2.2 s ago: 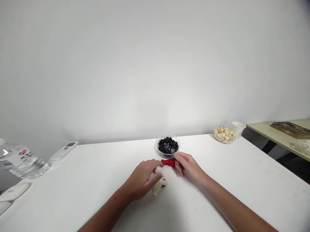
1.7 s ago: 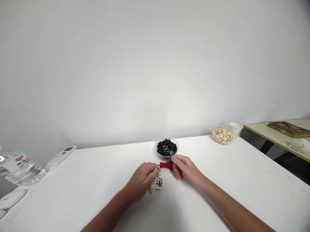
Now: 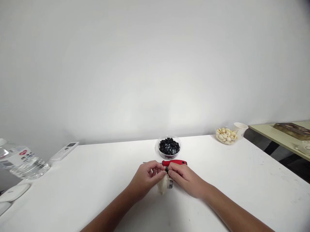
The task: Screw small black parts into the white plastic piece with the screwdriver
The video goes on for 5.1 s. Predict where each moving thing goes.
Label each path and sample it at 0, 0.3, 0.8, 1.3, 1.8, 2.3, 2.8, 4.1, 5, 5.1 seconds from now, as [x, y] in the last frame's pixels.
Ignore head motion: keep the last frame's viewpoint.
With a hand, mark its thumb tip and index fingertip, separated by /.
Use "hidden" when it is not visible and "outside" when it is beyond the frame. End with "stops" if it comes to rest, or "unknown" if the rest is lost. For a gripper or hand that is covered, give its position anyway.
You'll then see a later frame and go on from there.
white plastic piece: [165, 183] [163, 182] [162, 180] [162, 180] [161, 181] [162, 182] [161, 179] [151, 161] stops
red-handled screwdriver: [166, 163] [166, 163] [166, 163] [166, 163] [166, 163] [166, 163] [166, 164] [182, 147] [178, 149] [178, 149]
small black part: [167, 169] [166, 170] [167, 169] [166, 169] [166, 170] [166, 171] [164, 168] [149, 151] stops
left hand: [165, 172]/[165, 174] [164, 170]/[165, 172] [164, 169]/[165, 172] [164, 169]/[164, 173] [165, 169]/[165, 174] [165, 172]/[166, 175] [163, 168]/[162, 172] [149, 151]/[145, 161] [150, 152]/[150, 159] [149, 152]/[150, 159]
right hand: [169, 171]/[175, 179] [168, 172]/[174, 179] [168, 171]/[174, 179] [168, 171]/[174, 179] [168, 170]/[174, 179] [168, 174]/[172, 178] [173, 165]/[178, 171] [195, 145]/[192, 146] [190, 149]/[189, 145] [190, 149]/[189, 145]

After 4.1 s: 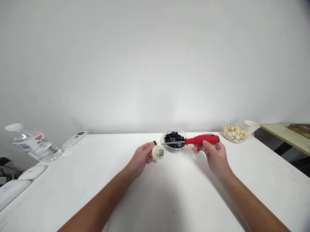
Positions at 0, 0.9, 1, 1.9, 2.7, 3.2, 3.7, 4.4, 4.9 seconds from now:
red-handled screwdriver: [189, 141] [185, 143] [186, 142] [183, 143] [178, 146] stops
left hand: [155, 143]/[151, 152] [156, 144]/[155, 151] [155, 143]/[155, 150] [154, 143]/[158, 148] [151, 141]/[152, 146] [152, 142]/[153, 148] [153, 143]/[154, 147] stops
right hand: [202, 140]/[199, 140] [198, 143]/[196, 140] [198, 143]/[196, 139] [195, 147]/[194, 141] [189, 153]/[187, 148] [190, 142]/[195, 157] [192, 141]/[194, 155] [191, 144]/[194, 151] [191, 142]/[197, 154]

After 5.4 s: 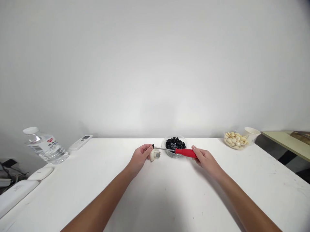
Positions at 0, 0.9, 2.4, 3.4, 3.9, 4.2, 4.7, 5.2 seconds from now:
red-handled screwdriver: [179, 151] [178, 152] [177, 152] [177, 156] [177, 157] [176, 156] [176, 160] [176, 162]
left hand: [154, 147]/[154, 149] [153, 146]/[153, 149] [158, 152]/[156, 151] [161, 159]/[159, 154] [160, 160]/[158, 155] stops
right hand: [192, 147]/[197, 160] [191, 147]/[196, 161] [188, 159]/[185, 152] [184, 155]/[189, 164] [184, 159]/[190, 163] [184, 154]/[192, 163] [180, 163]/[185, 167] [179, 169]/[179, 164]

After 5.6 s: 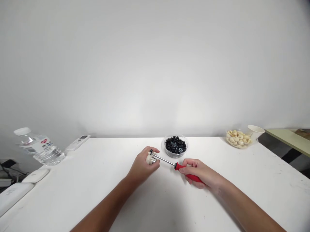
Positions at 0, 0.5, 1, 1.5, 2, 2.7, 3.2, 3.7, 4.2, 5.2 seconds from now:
white plastic piece: [151, 159] [150, 156] [152, 159] [150, 157] [151, 159] [154, 159] [152, 161] [152, 158] [152, 162] [160, 164]
red-handled screwdriver: [179, 168] [176, 160] [180, 166] [176, 161] [180, 168] [179, 164] [181, 174] [178, 163] [181, 173] [187, 159]
small black part: [151, 152] [149, 149] [153, 152] [150, 150] [152, 153] [153, 152] [153, 155] [152, 152] [152, 156] [160, 155]
left hand: [158, 161]/[158, 154] [157, 159]/[157, 153] [158, 164]/[159, 157] [157, 161]/[157, 155] [157, 161]/[158, 153] [159, 164]/[160, 158] [157, 165]/[160, 155] [159, 161]/[159, 155] [159, 163]/[160, 155] [168, 175]/[169, 156]
right hand: [180, 169]/[183, 173] [181, 165]/[178, 160] [180, 166]/[184, 172] [180, 169]/[179, 164] [182, 163]/[182, 173] [181, 168]/[184, 169] [180, 168]/[182, 181] [181, 168]/[182, 168] [180, 173]/[184, 177] [184, 167]/[193, 168]

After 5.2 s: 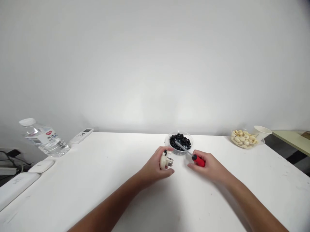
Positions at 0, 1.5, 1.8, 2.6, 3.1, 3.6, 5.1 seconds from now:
white plastic piece: [166, 161] [175, 177] [175, 177] [174, 175] [164, 157] [159, 150] [158, 152]
red-handled screwdriver: [193, 157] [208, 154] [210, 164] [210, 163] [207, 146] [188, 147] [184, 159]
small black part: [165, 152] [185, 174] [184, 174] [183, 172] [167, 149] [158, 143] [155, 144]
left hand: [174, 172]/[174, 153] [178, 189]/[186, 171] [176, 186]/[185, 170] [178, 186]/[185, 170] [173, 159]/[170, 152] [166, 151]/[163, 145] [160, 157]/[162, 150]
right hand: [189, 165]/[199, 166] [198, 156]/[205, 170] [197, 166]/[206, 179] [197, 165]/[207, 178] [207, 150]/[205, 148] [192, 154]/[188, 147] [189, 155]/[193, 168]

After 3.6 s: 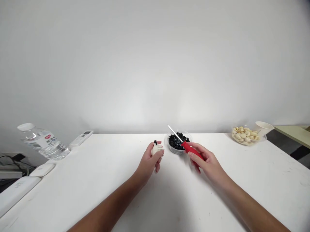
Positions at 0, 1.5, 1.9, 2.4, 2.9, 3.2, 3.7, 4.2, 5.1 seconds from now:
red-handled screwdriver: [186, 146] [182, 158] [182, 158] [182, 157] [182, 157] [182, 157] [181, 157] [181, 161] [180, 160]
left hand: [163, 150]/[161, 144] [158, 156]/[160, 149] [159, 156]/[161, 150] [159, 157]/[161, 151] [159, 156]/[161, 150] [159, 156]/[161, 151] [158, 154]/[158, 152] [158, 155]/[159, 152] [156, 153]/[158, 150]
right hand: [189, 153]/[186, 146] [187, 154]/[192, 167] [187, 155]/[192, 168] [187, 155]/[192, 167] [187, 155]/[191, 166] [187, 155]/[191, 166] [186, 159]/[191, 166] [184, 160]/[190, 174] [187, 159]/[189, 172]

